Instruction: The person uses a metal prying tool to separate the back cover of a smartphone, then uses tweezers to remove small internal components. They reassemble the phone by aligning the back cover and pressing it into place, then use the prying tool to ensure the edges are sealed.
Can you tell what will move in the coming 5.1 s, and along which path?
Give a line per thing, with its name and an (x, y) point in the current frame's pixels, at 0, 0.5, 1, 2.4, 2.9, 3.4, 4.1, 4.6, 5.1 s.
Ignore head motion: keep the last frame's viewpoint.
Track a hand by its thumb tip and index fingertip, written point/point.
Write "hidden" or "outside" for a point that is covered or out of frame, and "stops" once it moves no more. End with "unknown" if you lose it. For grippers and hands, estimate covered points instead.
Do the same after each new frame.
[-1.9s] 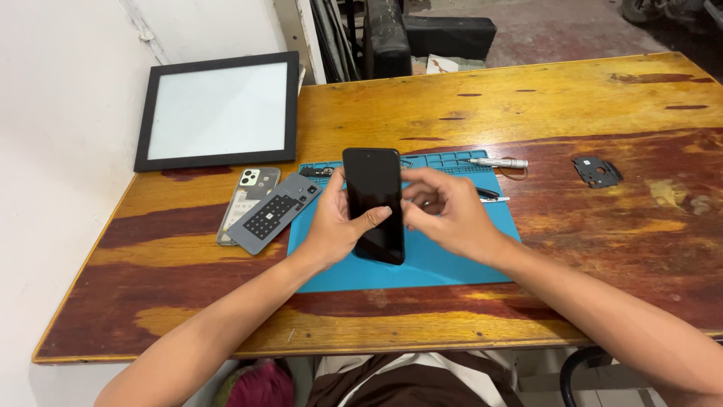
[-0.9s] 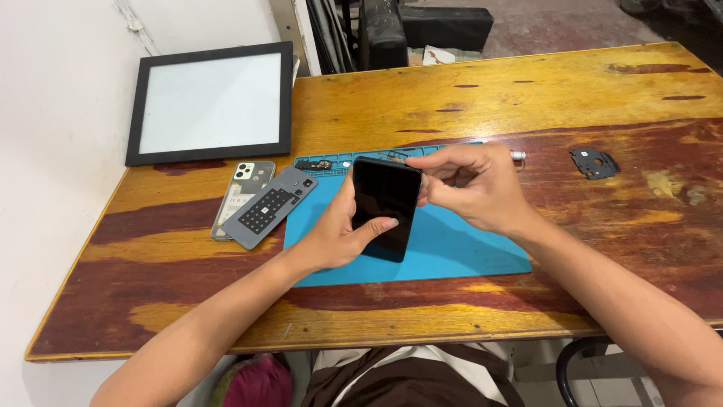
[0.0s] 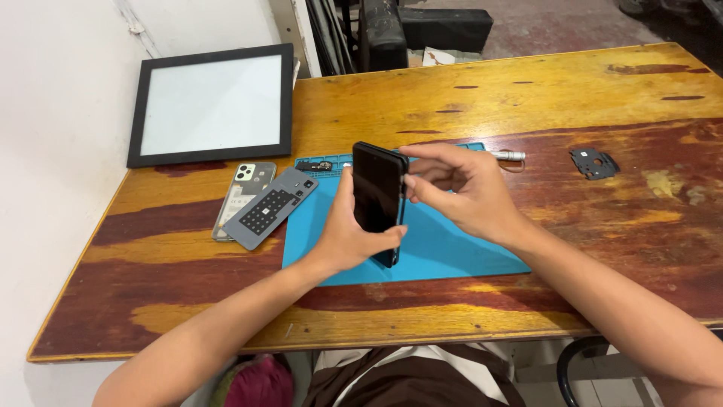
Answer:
black smartphone: (380, 203) (369, 199) (366, 196) (360, 225) stops
metal prying tool: (487, 193) (487, 193) (487, 193) (453, 201) (453, 206) (451, 197) (453, 204) (433, 200) (426, 207)
left hand: (404, 230)/(379, 167) (392, 221)/(374, 170) (387, 216)/(369, 167) (358, 254)/(364, 190) (366, 244)/(361, 182) stops
right hand: (413, 182)/(402, 150) (395, 210)/(385, 193) (409, 176)/(404, 179) (468, 212)/(456, 195) (473, 211)/(461, 198) (468, 215)/(456, 198) (459, 213)/(445, 197) (425, 220)/(417, 208) (419, 225)/(410, 213)

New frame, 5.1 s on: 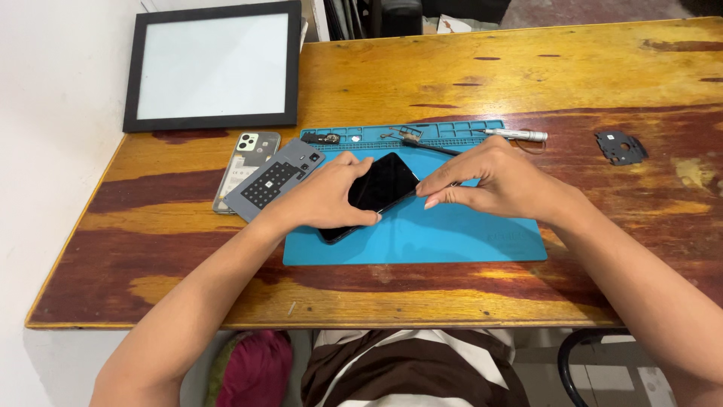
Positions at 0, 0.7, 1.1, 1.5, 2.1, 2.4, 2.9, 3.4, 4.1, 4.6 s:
metal prying tool: (450, 184) (441, 182) (422, 180) (408, 167) (401, 165) (401, 165) (401, 165) (408, 165) (410, 164) (438, 141)
left hand: (374, 222)/(365, 158) (375, 222)/(367, 158) (374, 224)/(368, 159) (374, 223)/(368, 158) (379, 229)/(395, 189) (378, 228)/(395, 200) (379, 223)/(400, 205) (378, 221)/(399, 204) (377, 220)/(401, 201) (377, 219)/(404, 198)
right hand: (433, 204)/(424, 192) (426, 203)/(417, 190) (417, 192)/(412, 184) (402, 175)/(411, 175) (392, 173)/(395, 173) (392, 174)/(395, 174) (393, 174)/(394, 173) (399, 180)/(400, 174) (403, 179)/(404, 171) (434, 151)/(434, 146)

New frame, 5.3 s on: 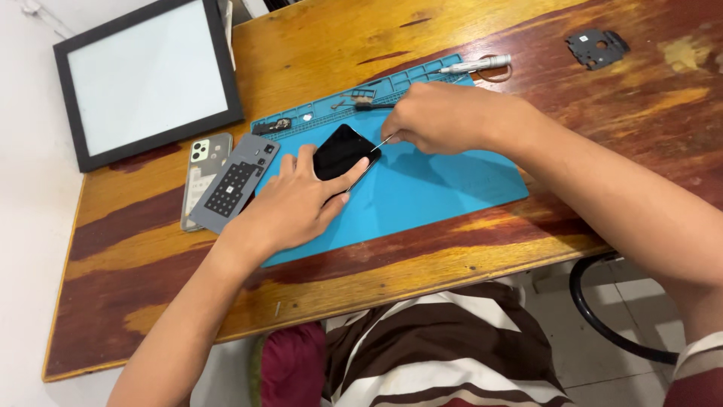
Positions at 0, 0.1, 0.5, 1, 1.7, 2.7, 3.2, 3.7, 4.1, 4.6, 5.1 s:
black smartphone: (331, 170) (332, 169) (331, 174) (313, 195) (309, 196) (322, 194) (318, 187) (307, 186) stops
metal prying tool: (391, 138) (393, 138) (378, 146) (387, 146) (388, 153) (389, 156) (385, 88) (370, 158) (368, 164) (367, 157) (339, 146)
left hand: (344, 199)/(367, 170) (346, 201)/(368, 169) (335, 214)/(363, 163) (314, 224)/(348, 153) (313, 208)/(345, 134) (330, 179)/(348, 119) (334, 214)/(344, 134) (322, 217)/(335, 138) (318, 214)/(330, 134) stops
right hand: (399, 138)/(388, 139) (398, 144)/(387, 142) (383, 170)/(368, 144) (373, 165)/(347, 143) (364, 155)/(351, 146) (382, 143)/(359, 140) (364, 112)/(351, 111) (361, 187)/(354, 172) (364, 190)/(352, 176) (364, 183)/(352, 168) (336, 162)/(340, 152)

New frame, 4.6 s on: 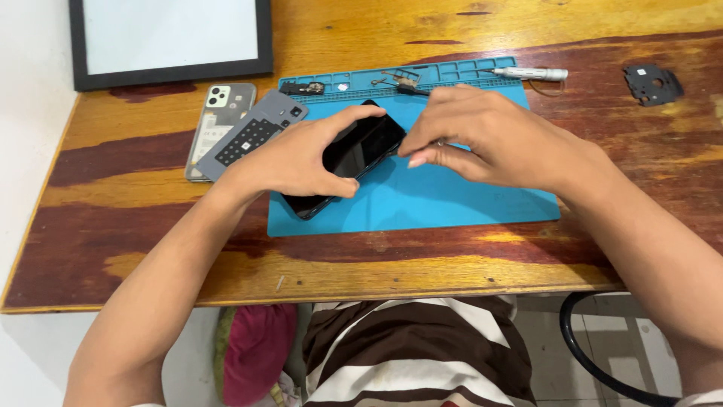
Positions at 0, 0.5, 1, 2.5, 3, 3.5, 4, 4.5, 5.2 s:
black smartphone: (342, 158) (343, 160) (346, 165) (362, 160) (362, 161) (359, 160) stops
metal prying tool: (427, 145) (399, 126) (393, 118) (406, 79) (404, 88) (402, 85) (397, 91) (390, 93) (391, 93)
left hand: (353, 193)/(381, 111) (354, 194)/(379, 113) (357, 194)/(373, 122) (384, 143)/(382, 129) (386, 140)/(378, 126) (382, 140)/(374, 121) stops
right hand: (417, 170)/(409, 153) (393, 142)/(397, 133) (386, 133)/(385, 119) (397, 97)/(405, 89) (392, 107)/(399, 99) (391, 109)/(400, 99) (388, 114)/(393, 99) stops

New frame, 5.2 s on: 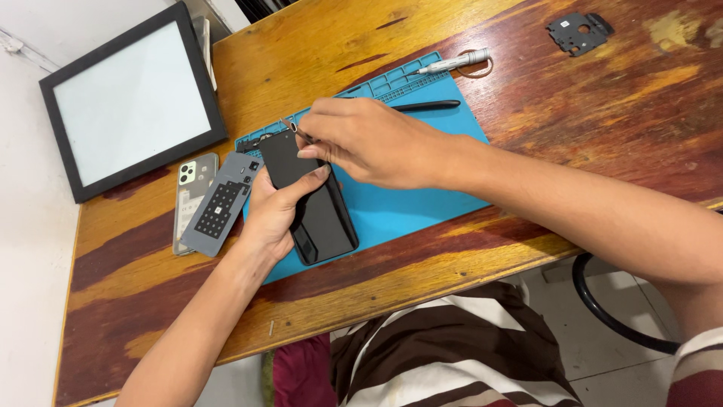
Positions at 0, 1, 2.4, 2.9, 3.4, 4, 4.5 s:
black smartphone: (308, 198) (307, 198) (331, 235) (331, 230) (329, 215) (328, 216) (321, 210)
metal prying tool: (302, 135) (300, 134) (282, 166) (287, 103) (333, 130) (325, 125) (324, 131)
left hand: (324, 172)/(315, 157) (320, 172)/(313, 154) (333, 218)/(324, 210) (341, 209)/(343, 181) (338, 202)/(334, 166) (339, 202)/(335, 164) (328, 195)/(328, 158)
right hand: (305, 157)/(307, 141) (303, 157)/(308, 140) (312, 190)/(325, 188) (312, 133)/(325, 145) (332, 158)/(373, 169) (330, 155)/(359, 178) (316, 166)/(355, 177)

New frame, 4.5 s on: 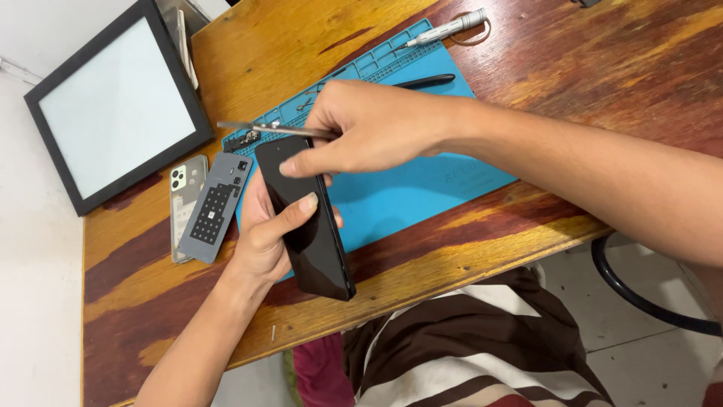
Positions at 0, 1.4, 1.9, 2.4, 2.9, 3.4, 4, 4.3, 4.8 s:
black smartphone: (306, 218) (265, 182) (247, 188) (269, 200) (295, 212) stops
metal prying tool: (296, 131) (302, 179) (306, 234) (311, 233) (311, 100) (322, 192) (320, 201) (325, 205) (332, 231)
left hand: (312, 200)/(310, 156) (260, 155)/(246, 131) (233, 159)/(239, 135) (240, 142)/(265, 159) (307, 162)/(288, 168) (318, 169)/(292, 162) stops
right hand: (292, 173)/(340, 177) (295, 192)/(308, 194) (295, 250)/(311, 242) (315, 239)/(320, 226) (289, 133)/(314, 145) (319, 227)/(315, 218) (312, 243)/(300, 234) (316, 243)/(305, 236) (321, 262)/(303, 253)

